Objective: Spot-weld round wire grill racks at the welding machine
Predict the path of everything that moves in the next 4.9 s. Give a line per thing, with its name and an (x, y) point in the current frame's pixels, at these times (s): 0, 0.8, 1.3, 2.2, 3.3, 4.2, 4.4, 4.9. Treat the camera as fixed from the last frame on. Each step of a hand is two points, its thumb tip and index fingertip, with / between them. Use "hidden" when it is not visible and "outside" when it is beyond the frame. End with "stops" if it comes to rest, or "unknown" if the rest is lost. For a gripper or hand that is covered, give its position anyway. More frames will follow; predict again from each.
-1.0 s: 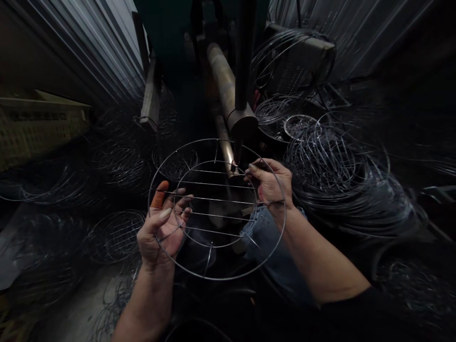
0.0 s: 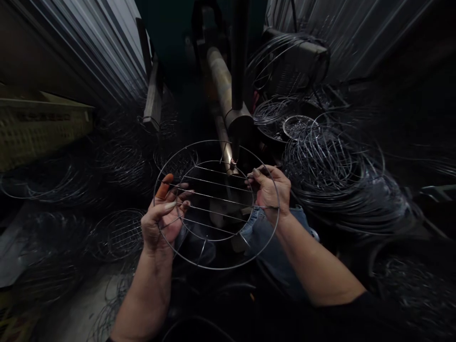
round wire grill rack: (217, 203) (227, 207) (229, 212) (235, 212) (219, 203) (211, 192) stops
left hand: (172, 204)/(173, 177) (181, 192)/(191, 168) (183, 187)/(194, 171) (188, 179)/(201, 169) (167, 195)/(172, 176) (161, 185)/(161, 169) stops
right hand: (251, 169)/(257, 170) (242, 161)/(245, 158) (248, 166)/(254, 162) (260, 168)/(264, 163) (243, 160)/(250, 157) (234, 149)/(240, 147) stops

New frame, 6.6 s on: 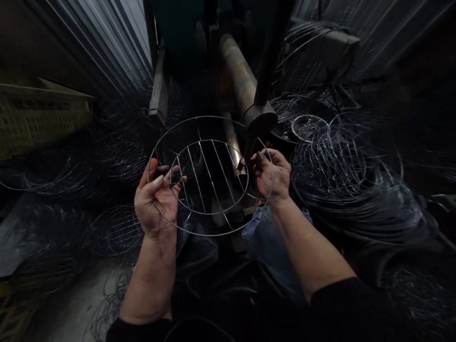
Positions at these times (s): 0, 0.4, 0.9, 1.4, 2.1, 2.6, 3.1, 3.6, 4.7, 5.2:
round wire grill rack: (212, 176) (212, 176) (212, 180) (212, 178) (213, 186) (213, 191) (215, 188) (216, 187) (218, 185) (210, 177)
left hand: (162, 177)/(158, 162) (164, 178)/(159, 164) (160, 173)/(170, 163) (166, 184)/(166, 163) (183, 222)/(160, 187) (183, 222)/(157, 184) (177, 206)/(172, 185) (175, 205)/(174, 187) (162, 192)/(177, 183) (159, 182)/(173, 177)
right hand: (258, 152)/(261, 155) (257, 151)/(259, 153) (260, 196)/(263, 195) (256, 191)/(260, 192) (269, 171)/(270, 171) (269, 175)/(268, 175) (274, 173)/(276, 171) (260, 177)/(262, 180) (263, 166)/(263, 179) (253, 155)/(255, 172)

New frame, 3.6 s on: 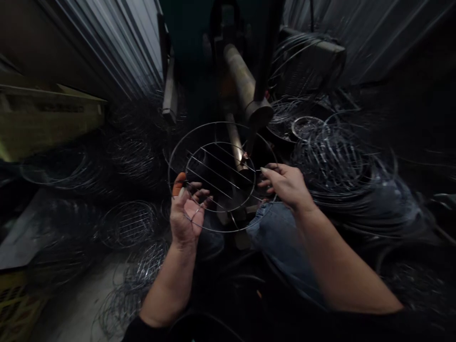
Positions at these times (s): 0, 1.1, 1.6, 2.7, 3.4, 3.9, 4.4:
round wire grill rack: (222, 177) (223, 174) (217, 167) (220, 169) (217, 166) (218, 167) (219, 171)
left hand: (187, 189)/(185, 175) (175, 178)/(187, 173) (172, 170)/(184, 167) (173, 172)/(184, 168) (172, 170)/(184, 168) (175, 171)/(186, 169) (176, 180)/(187, 178)
right hand: (261, 168)/(263, 172) (263, 157)/(265, 170) (255, 147)/(257, 164) (262, 153)/(264, 157) (258, 145)/(259, 154) (257, 141)/(259, 151) (253, 147)/(259, 152)

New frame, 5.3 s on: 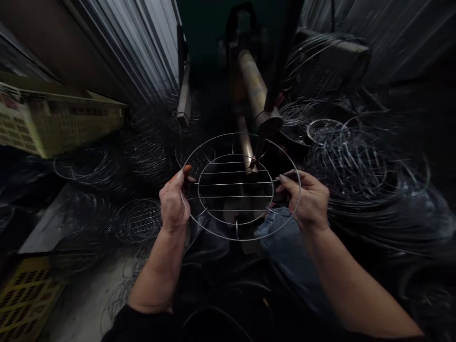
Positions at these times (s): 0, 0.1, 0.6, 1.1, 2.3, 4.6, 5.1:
round wire grill rack: (238, 188) (241, 189) (254, 194) (247, 189) (226, 166) (229, 175) (229, 180)
left hand: (184, 173)/(188, 168) (188, 179)/(189, 173) (185, 182)/(193, 187) (204, 203)/(201, 187) (190, 187)/(185, 175) unknown
right hand: (280, 175)/(286, 174) (284, 180)/(290, 176) (309, 199)/(314, 197) (298, 178)/(300, 180) (266, 147)/(264, 154) (282, 145)/(278, 151) (285, 147)/(281, 152)

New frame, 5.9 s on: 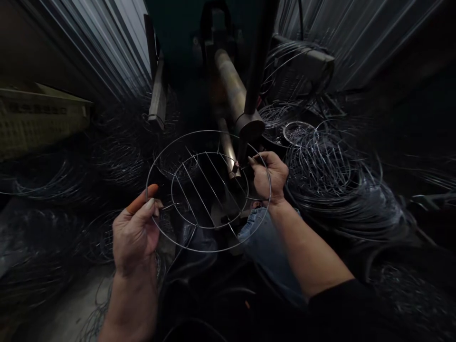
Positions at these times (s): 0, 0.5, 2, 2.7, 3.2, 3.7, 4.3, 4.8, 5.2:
round wire grill rack: (209, 190) (209, 187) (228, 203) (213, 194) (211, 198) (212, 194) (217, 198) stops
left hand: (155, 200)/(152, 189) (155, 197)/(153, 186) (165, 204)/(167, 194) (155, 207)/(154, 202) (154, 212)/(154, 204) (154, 212)/(152, 210) (161, 220)/(159, 222) (164, 222)/(164, 219) (164, 224)/(166, 216)
right hand: (252, 159)/(253, 162) (249, 154)/(250, 158) (267, 166)/(270, 166) (247, 155)/(249, 156) (247, 159)/(250, 160) (243, 150)/(245, 151) (236, 151)/(243, 151) (233, 151)/(243, 151) (231, 153)/(242, 151)

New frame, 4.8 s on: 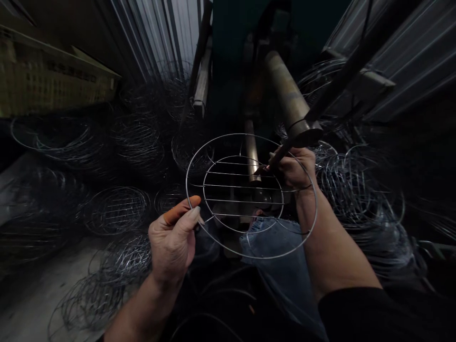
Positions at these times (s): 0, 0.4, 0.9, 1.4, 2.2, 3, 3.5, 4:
left hand: (198, 207)/(196, 204) (197, 209)/(196, 202) (199, 212)/(198, 205) (200, 218)/(199, 209) (199, 212)/(201, 206) (208, 205)/(207, 198) (207, 201)/(207, 195) (202, 210)/(202, 198)
right hand: (269, 152)/(276, 156) (266, 154)/(275, 155) (274, 164)/(282, 158) (299, 188)/(305, 185) (296, 185)/(305, 186) (299, 181)/(307, 183) (299, 179)/(307, 183) (292, 177)/(297, 178)

